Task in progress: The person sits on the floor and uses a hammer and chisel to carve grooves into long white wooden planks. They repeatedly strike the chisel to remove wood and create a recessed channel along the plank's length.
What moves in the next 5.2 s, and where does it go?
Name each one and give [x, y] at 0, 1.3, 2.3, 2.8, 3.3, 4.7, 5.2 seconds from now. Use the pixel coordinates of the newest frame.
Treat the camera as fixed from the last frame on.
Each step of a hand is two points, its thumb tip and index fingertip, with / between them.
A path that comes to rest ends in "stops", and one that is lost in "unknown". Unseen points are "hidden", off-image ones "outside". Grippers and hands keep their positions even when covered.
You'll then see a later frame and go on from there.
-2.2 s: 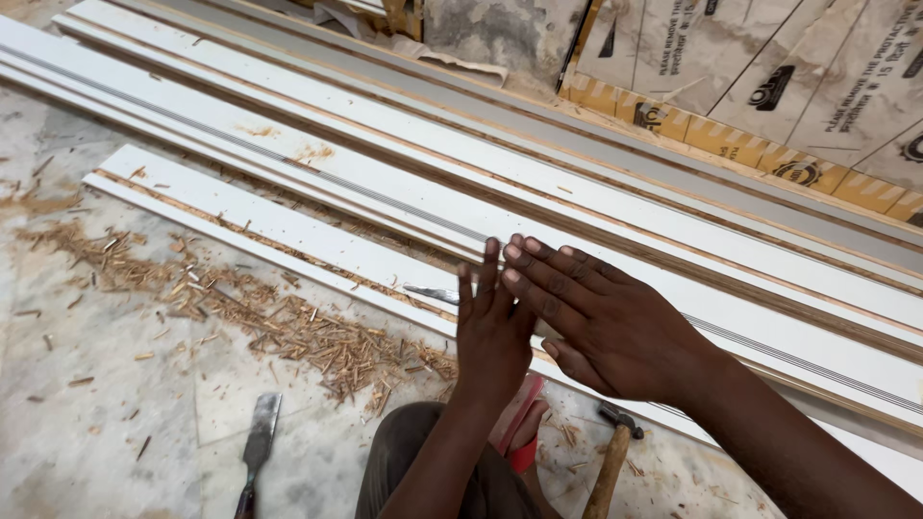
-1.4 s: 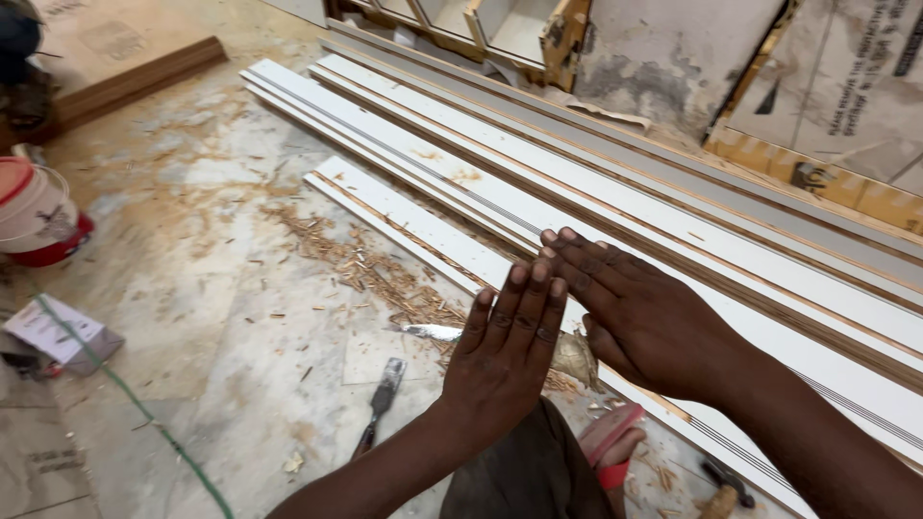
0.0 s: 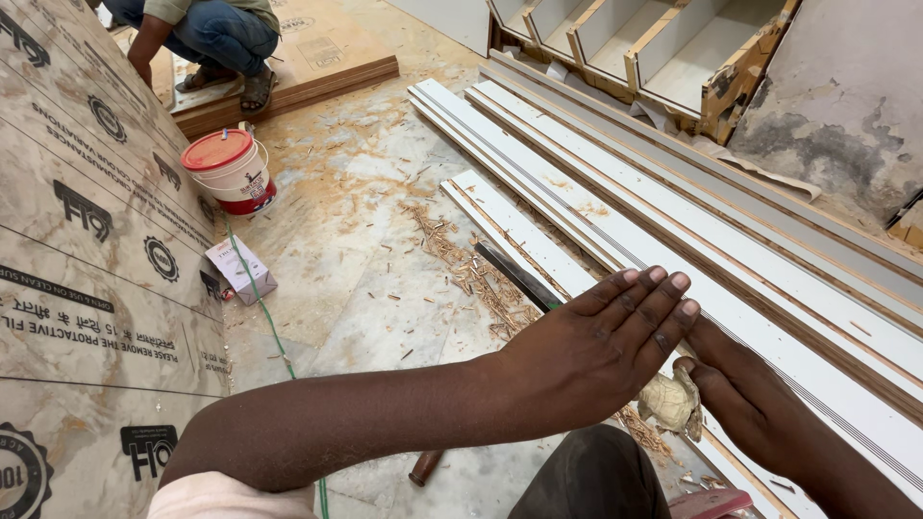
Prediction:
green chisel with mushroomed wooden handle end: [562, 313] [562, 313] [562, 313] [562, 313] [691, 375] outside outside
left hand: [641, 366]/[682, 303] [603, 354]/[624, 291] [623, 326]/[647, 259] [630, 347]/[669, 294] [688, 378]/[694, 349] outside outside
right hand: [702, 368]/[686, 313] [632, 359]/[628, 287] [631, 338]/[636, 271] [716, 368]/[744, 320] outside outside outside

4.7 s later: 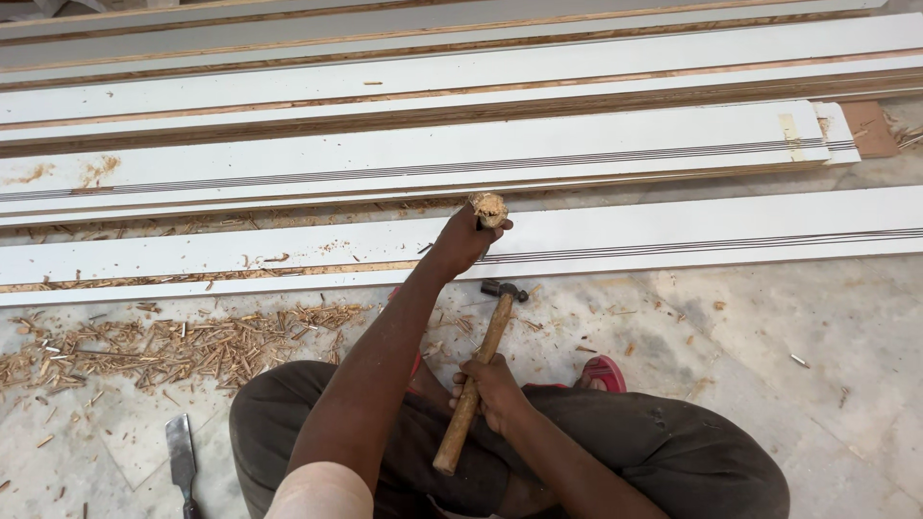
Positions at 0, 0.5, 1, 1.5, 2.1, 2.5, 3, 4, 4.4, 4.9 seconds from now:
ball-peen hammer with wooden handle: [483, 360] [475, 363] [472, 363] [506, 369] [543, 314] [824, 158] [699, 226] [746, 284] [690, 295] [678, 300]
green chisel with mushroomed wooden handle end: [480, 226] [481, 226] [478, 223] [477, 230] [477, 236] [482, 233] [483, 234] [530, 242] stops
left hand: [500, 231]/[501, 218] [514, 231]/[505, 217] [506, 230]/[506, 220] [508, 237]/[512, 229] [517, 241]/[517, 226] [517, 239]/[517, 225] [516, 241]/[507, 229] [529, 253]/[525, 241] [524, 252]/[523, 243] [520, 250]/[517, 237]
right hand: [463, 362]/[466, 365] [459, 366]/[464, 369] [457, 367]/[465, 367] [496, 372]/[500, 376] [543, 346]/[556, 335] [736, 321]/[756, 295] [672, 310]/[679, 297] [674, 336]/[681, 331] [637, 332]/[639, 331] [619, 334]/[626, 330]

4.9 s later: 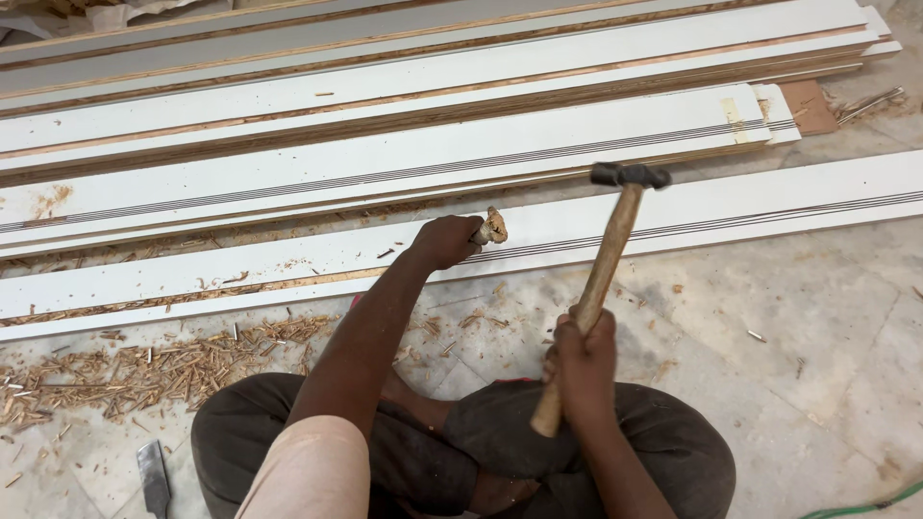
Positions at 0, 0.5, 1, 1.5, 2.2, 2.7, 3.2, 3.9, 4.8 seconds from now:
ball-peen hammer with wooden handle: [597, 284] [545, 317] [526, 331] [577, 301] [583, 281] [572, 301] [541, 321] [577, 304] [591, 299]
green chisel with mushroomed wooden handle end: [469, 238] [468, 238] [448, 253] [450, 225] [457, 231] [469, 233] stops
left hand: [478, 249]/[474, 237] [475, 250]/[472, 237] [448, 254]/[453, 253] [467, 237]/[453, 226] [474, 242]/[464, 231] [485, 243]/[477, 229] [485, 247]/[482, 234] [479, 250]/[476, 234] [472, 249]/[469, 232]
right hand: [564, 322]/[571, 318] [530, 333]/[531, 341] [512, 354]/[519, 355] [554, 322]/[556, 322] [555, 324]/[559, 312] [544, 331]/[552, 330] [521, 347]/[526, 344] [552, 331]/[556, 328] [563, 329]/[566, 325]

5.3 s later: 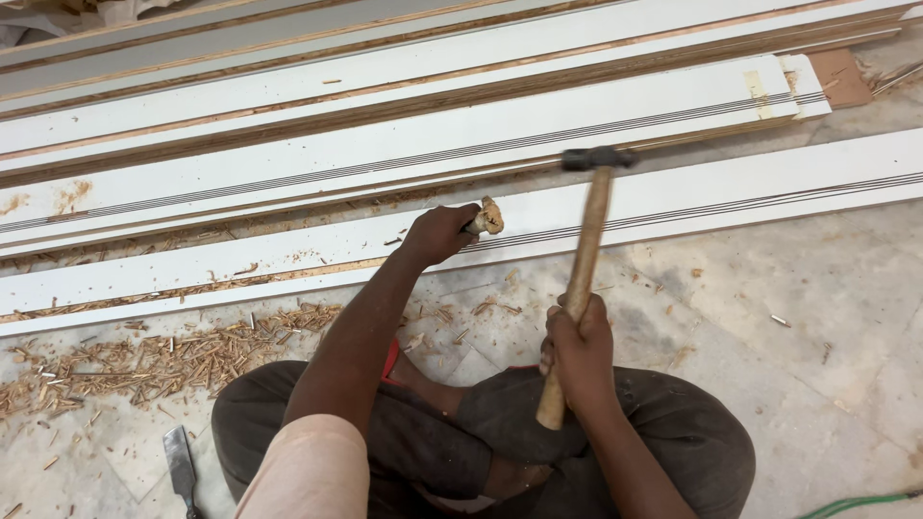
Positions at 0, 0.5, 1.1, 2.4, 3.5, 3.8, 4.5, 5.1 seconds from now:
ball-peen hammer with wooden handle: [581, 277] [591, 278] [596, 268] [506, 308] [574, 272] [559, 287] [594, 271] [572, 271]
green chisel with mushroomed wooden handle end: [464, 228] [446, 224] [453, 227] [415, 249] [470, 225] [470, 227] [464, 226] [461, 227]
left hand: [477, 240]/[476, 217] [458, 235]/[453, 216] [466, 236]/[461, 215] [419, 258]/[420, 251] [479, 234]/[474, 224] [479, 236]/[478, 224] [473, 237]/[469, 222] [471, 239]/[465, 227]
right hand: [552, 308]/[558, 310] [564, 312]/[568, 301] [562, 313]/[569, 298] [499, 338]/[504, 330] [547, 313]/[556, 306] [540, 320]/[545, 317] [566, 307]/[572, 296] [548, 314]/[555, 303]

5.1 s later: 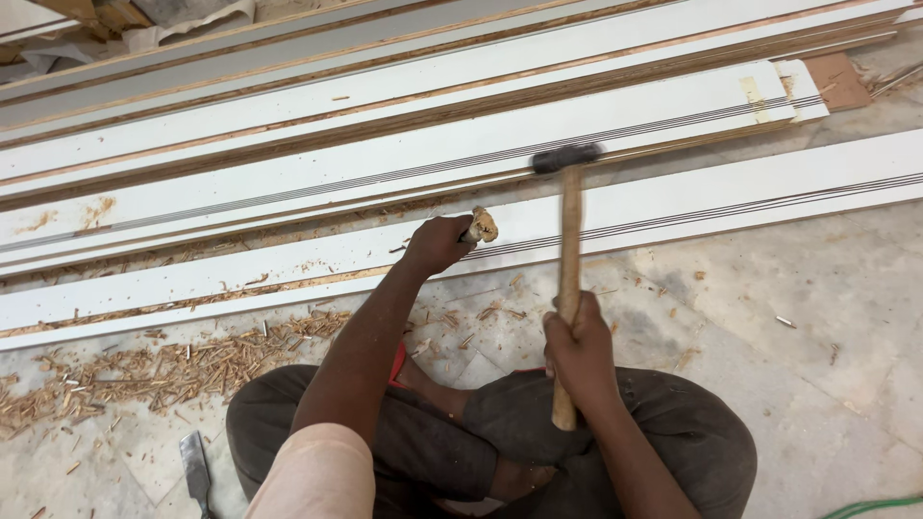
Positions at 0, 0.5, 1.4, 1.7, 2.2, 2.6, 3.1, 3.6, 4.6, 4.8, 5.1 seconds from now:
ball-peen hammer with wooden handle: [570, 274] [545, 298] [577, 272] [577, 271] [555, 283] [561, 285] [561, 293] [525, 317] [572, 264] [588, 259] [528, 313]
green chisel with mushroomed wooden handle end: [463, 236] [461, 238] [452, 236] [470, 234] [468, 233] [469, 236] [468, 233] [450, 250] [458, 240] [459, 242] [445, 252]
left hand: [474, 248]/[468, 236] [472, 250]/[468, 238] [462, 248]/[454, 236] [482, 249]/[476, 235] [482, 247]/[477, 234] [480, 250]/[475, 237] [480, 248]/[474, 235] [456, 258]/[457, 250] [471, 252]/[461, 240] [474, 252]/[463, 241] [457, 259]/[455, 246]
right hand: [548, 316]/[555, 306] [532, 333]/[538, 325] [554, 310]/[561, 299] [555, 309]/[562, 298] [537, 321]/[544, 314] [542, 322]/[548, 312] [543, 328]/[550, 321] [517, 344]/[524, 340] [550, 312]/[559, 301] [560, 307]/[570, 298] [520, 343]/[525, 340]

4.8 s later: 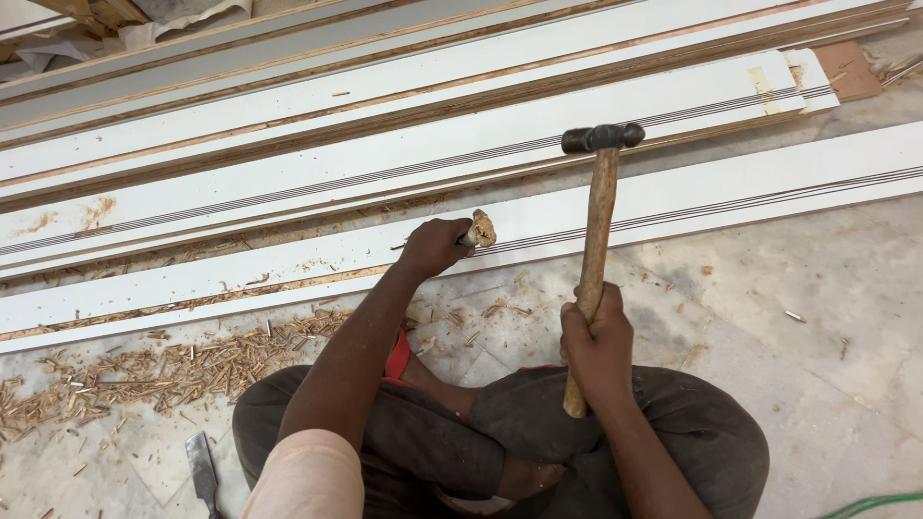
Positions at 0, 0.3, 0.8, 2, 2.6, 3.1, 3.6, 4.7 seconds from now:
ball-peen hammer with wooden handle: [594, 257] [533, 312] [573, 281] [549, 329] [546, 319] [550, 329] [555, 290] [557, 262]
green chisel with mushroomed wooden handle end: [461, 239] [447, 250] [468, 234] [364, 224] [385, 231] [347, 252] [255, 297] [489, 279]
left hand: [476, 250]/[465, 238] [459, 257]/[457, 243] [478, 248]/[474, 234] [377, 222]/[377, 222] [397, 227]/[396, 229] [357, 252]/[354, 246] [276, 297]/[274, 282] [470, 325]/[472, 299]
right hand: [566, 306]/[576, 296] [526, 342]/[531, 339] [555, 315]/[560, 303] [538, 340]/[540, 348] [540, 339]/[542, 349] [541, 338]/[541, 343] [558, 314]/[564, 316] [502, 287]/[506, 272]

